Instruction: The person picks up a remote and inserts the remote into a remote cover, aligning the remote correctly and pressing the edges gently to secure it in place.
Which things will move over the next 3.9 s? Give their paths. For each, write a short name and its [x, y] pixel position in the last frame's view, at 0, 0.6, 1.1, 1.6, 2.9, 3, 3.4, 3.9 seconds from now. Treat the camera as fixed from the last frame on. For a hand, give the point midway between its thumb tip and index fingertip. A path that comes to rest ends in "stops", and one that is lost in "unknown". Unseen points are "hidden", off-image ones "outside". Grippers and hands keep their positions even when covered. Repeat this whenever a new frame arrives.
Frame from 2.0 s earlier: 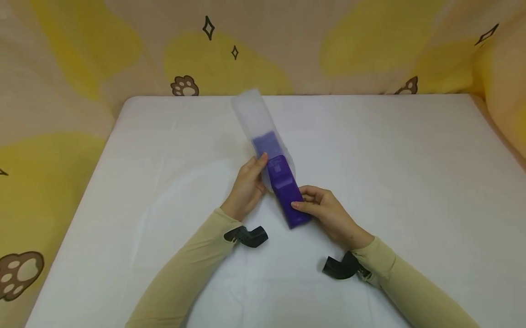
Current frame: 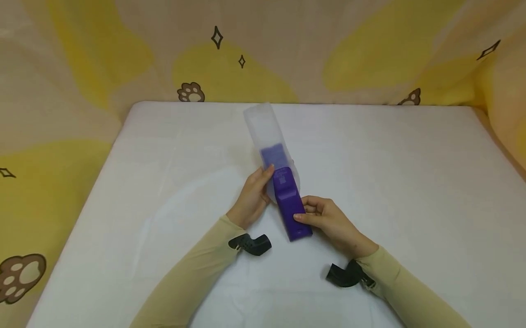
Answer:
translucent remote cover: [271, 151] [272, 151] [273, 150] [275, 150] [265, 156] [263, 155] [261, 158] [266, 155]

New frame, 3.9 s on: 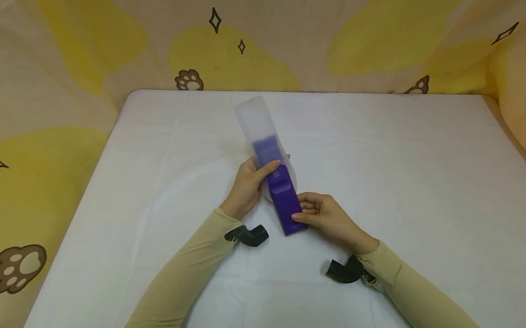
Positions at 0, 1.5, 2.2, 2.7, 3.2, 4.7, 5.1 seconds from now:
purple remote control: [280, 185] [280, 183] [272, 177] stops
translucent remote cover: [266, 147] [267, 146] [257, 141] [260, 142] [261, 144] [264, 145] [266, 146]

